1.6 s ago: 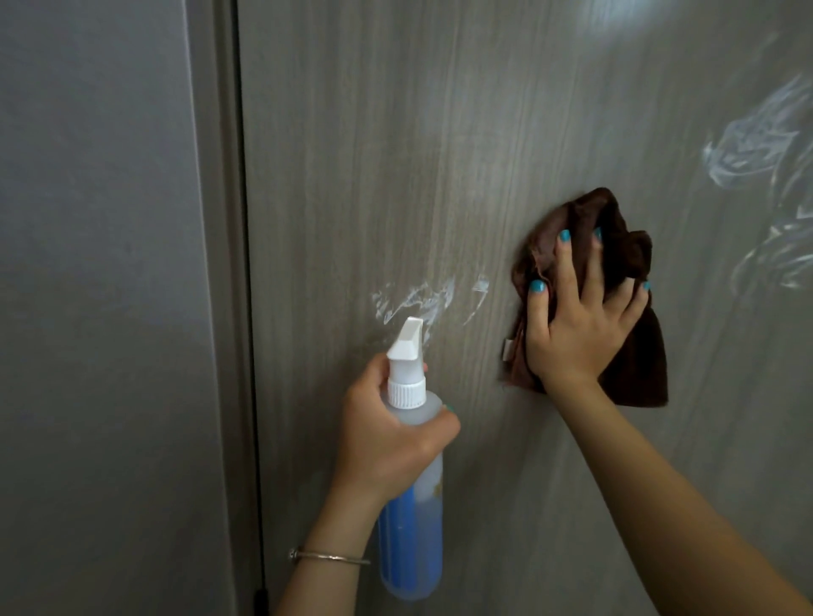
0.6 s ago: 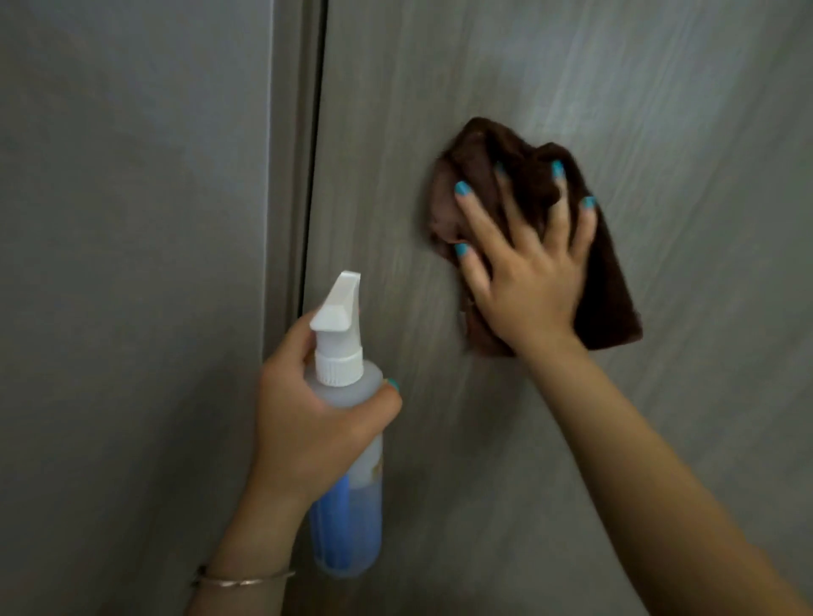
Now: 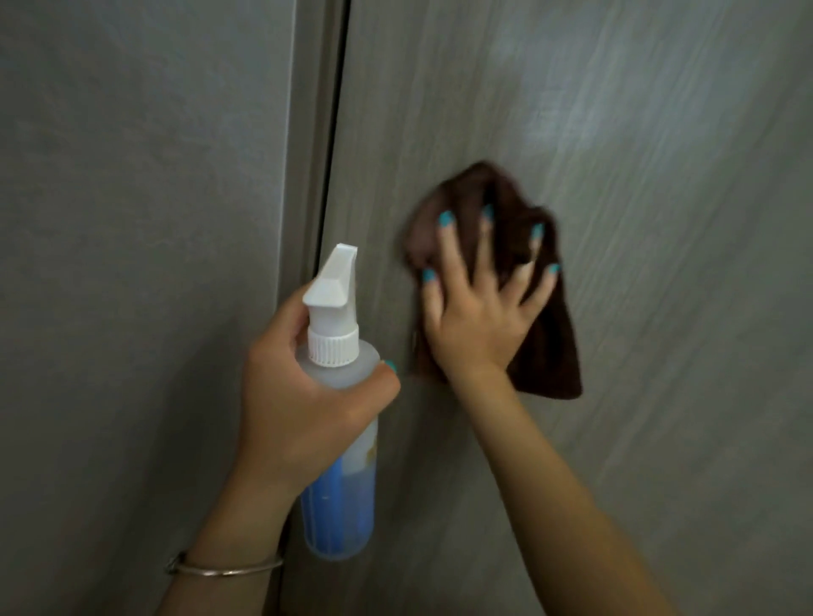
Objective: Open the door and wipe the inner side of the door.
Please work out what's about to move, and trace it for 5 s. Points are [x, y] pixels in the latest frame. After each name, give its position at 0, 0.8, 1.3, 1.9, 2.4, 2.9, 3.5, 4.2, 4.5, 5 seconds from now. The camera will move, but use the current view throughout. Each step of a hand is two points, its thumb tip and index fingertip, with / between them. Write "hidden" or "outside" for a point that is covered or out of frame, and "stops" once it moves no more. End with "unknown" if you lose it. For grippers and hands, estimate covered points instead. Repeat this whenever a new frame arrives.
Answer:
spray bottle with blue label: [338, 425] [343, 436] [340, 470] [392, 410] [452, 450] [515, 345] [337, 399] [299, 425] [289, 434] [294, 476]
brown cleaning cloth: [493, 286] [573, 151] [427, 410] [553, 176] [562, 344] [694, 219] [662, 295] [405, 250] [569, 313] [553, 379]
left hand: [399, 364]/[366, 302] [405, 370]/[371, 313] [408, 392]/[390, 328] [438, 339]/[415, 291] [508, 374]/[472, 323] [580, 255]/[553, 176] [397, 323]/[361, 267] [375, 357]/[336, 282] [358, 371]/[315, 335] [353, 421]/[324, 374]
right hand: [436, 264]/[454, 218] [503, 118]/[544, 50] [370, 393]/[372, 349] [489, 145]/[512, 79] [499, 315]/[513, 268] [636, 179]/[679, 119] [651, 240]/[714, 228] [352, 227]/[359, 177] [510, 285]/[530, 238] [518, 341]/[562, 318]

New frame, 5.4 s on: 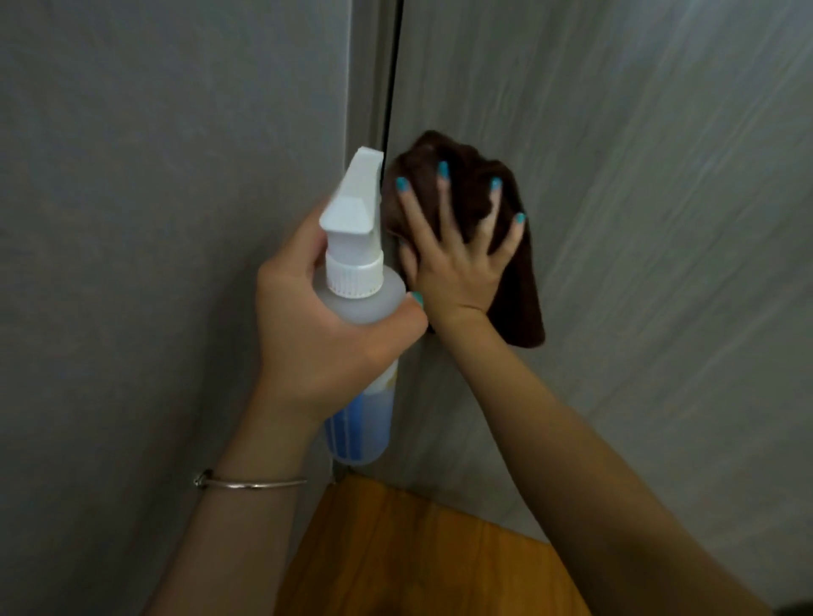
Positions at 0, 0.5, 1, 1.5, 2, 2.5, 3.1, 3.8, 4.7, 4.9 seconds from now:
spray bottle with blue label: [360, 337] [357, 347] [339, 341] [360, 347] [631, 313] outside outside outside outside outside
brown cleaning cloth: [464, 241] [665, 293] [507, 298] [455, 304] outside outside outside outside outside outside
left hand: [416, 293]/[389, 244] [411, 292]/[376, 249] [385, 294]/[351, 268] [421, 313]/[381, 247] [662, 287]/[682, 218] outside unknown
right hand: [401, 227]/[406, 182] [605, 270]/[634, 222] [466, 265]/[507, 230] [412, 283]/[413, 244] [721, 211]/outside outside outside outside outside outside

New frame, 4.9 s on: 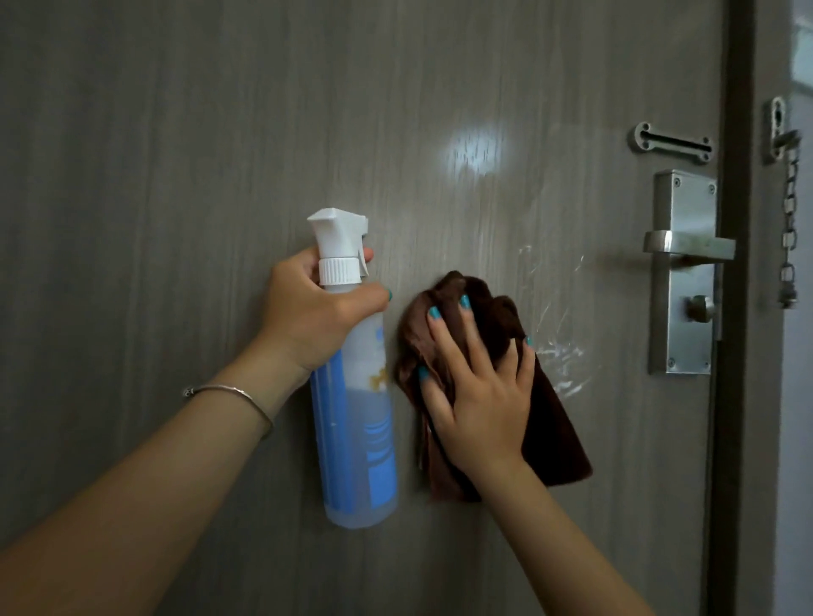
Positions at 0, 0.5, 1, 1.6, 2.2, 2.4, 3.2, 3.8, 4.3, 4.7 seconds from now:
spray bottle with blue label: [352, 378] [335, 375] [340, 381] [412, 382] [413, 380] [412, 378] [412, 385] [236, 416] [272, 395] [230, 395]
brown cleaning cloth: [488, 391] [508, 215] [508, 345] [542, 342] [603, 228] [597, 294] [630, 264] [359, 236] [515, 267] [624, 292]
left hand: [389, 291]/[375, 251] [391, 298]/[384, 264] [393, 303]/[386, 270] [477, 309]/[459, 280] [477, 313]/[459, 278] [480, 314]/[461, 277] [473, 311]/[459, 277] [302, 329]/[316, 270] [317, 317]/[325, 256] unknown
right hand: [424, 366]/[437, 309] [455, 186]/[474, 135] [453, 318]/[473, 260] [483, 325]/[506, 266] [562, 200]/[587, 153] [549, 271]/[575, 222] [588, 224]/[619, 185] [291, 228]/[302, 152] [465, 258]/[465, 203] [575, 269]/[591, 221]

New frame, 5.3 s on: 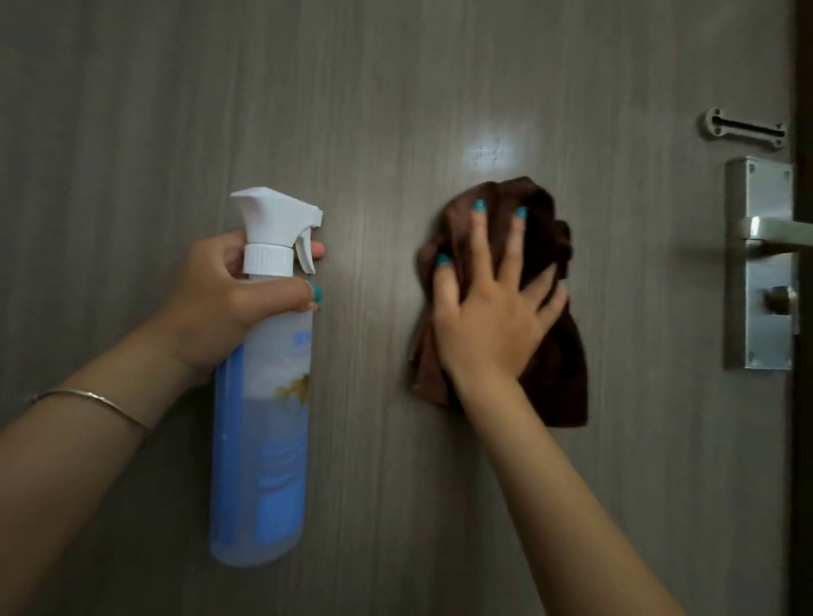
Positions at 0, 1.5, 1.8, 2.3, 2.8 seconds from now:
spray bottle with blue label: [264, 384] [170, 410] [27, 462] [68, 550] [285, 503]
brown cleaning cloth: [500, 305] [515, 411] [306, 407] [321, 449] [658, 448]
left hand: [314, 304]/[324, 251] [236, 321]/[258, 262] [102, 361]/[146, 287] [136, 439]/[177, 349] [325, 424]/[327, 358]
right hand: [440, 267]/[478, 214] [461, 367]/[502, 321] [228, 392]/[260, 318] [265, 454]/[251, 390] [593, 438]/[603, 376]

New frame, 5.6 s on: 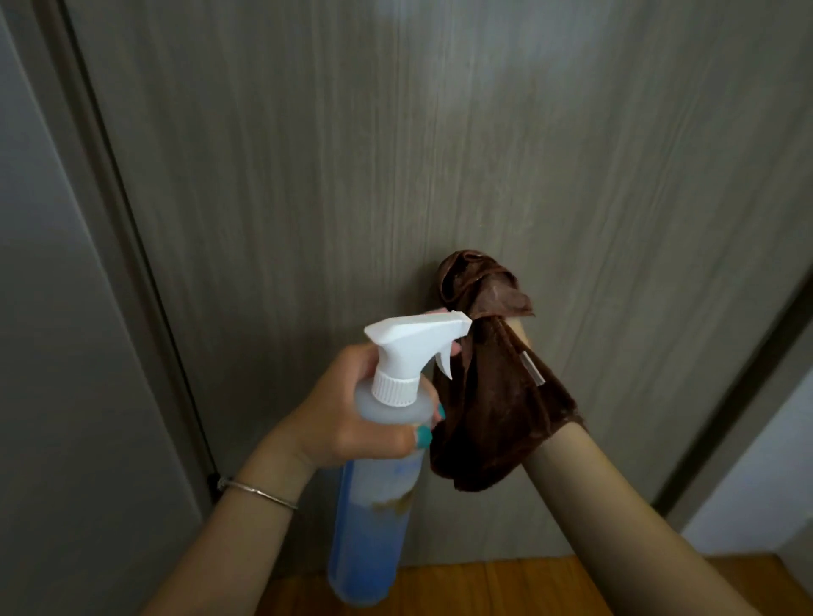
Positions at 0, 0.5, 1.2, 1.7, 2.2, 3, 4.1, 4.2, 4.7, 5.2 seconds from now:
spray bottle with blue label: [381, 467] [366, 510] [306, 453] [287, 412] [266, 497] [303, 449] [449, 169] [444, 167] [345, 92] [296, 45]
brown cleaning cloth: hidden hidden [442, 412] [472, 380] [493, 352] [465, 410] [582, 140] [573, 141] [520, 87] outside
left hand: [429, 430]/[449, 370] [402, 460]/[454, 370] [331, 405]/[363, 338] [316, 356]/[359, 299] [317, 421]/[391, 378] [311, 382]/[368, 322] [516, 71]/[514, 45] [509, 68]/[509, 46] outside outside

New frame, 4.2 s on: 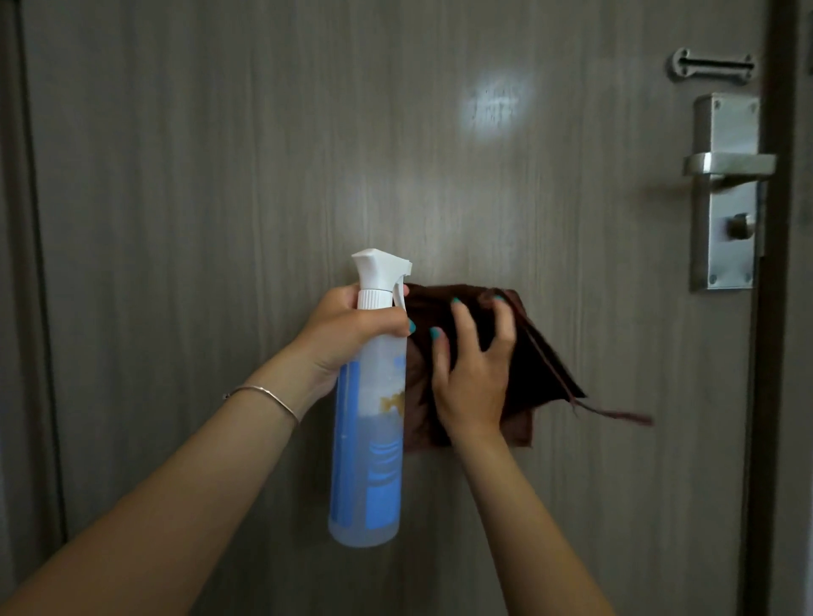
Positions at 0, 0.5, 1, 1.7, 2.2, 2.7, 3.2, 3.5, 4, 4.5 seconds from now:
spray bottle with blue label: [370, 404] [275, 355] [235, 324] [374, 284] [369, 285] [367, 291] [364, 290] [358, 284] [315, 2] outside
brown cleaning cloth: [483, 366] [432, 324] [378, 219] [675, 246] [472, 241] [557, 224] [594, 182] [442, 156] outside outside
left hand: [410, 331]/[416, 299] [307, 290]/[318, 256] [273, 258]/[265, 227] [410, 217]/[401, 196] [408, 220]/[393, 208] [407, 220]/[401, 200] [408, 216]/[401, 197] [400, 205]/[384, 196] outside outside
right hand: [445, 326]/[465, 298] [381, 307]/[411, 246] [321, 202]/[345, 142] [630, 224]/[659, 179] [425, 220]/[440, 169] [524, 195]/[553, 146] [542, 150]/[579, 107] [394, 135]/[402, 69] outside outside

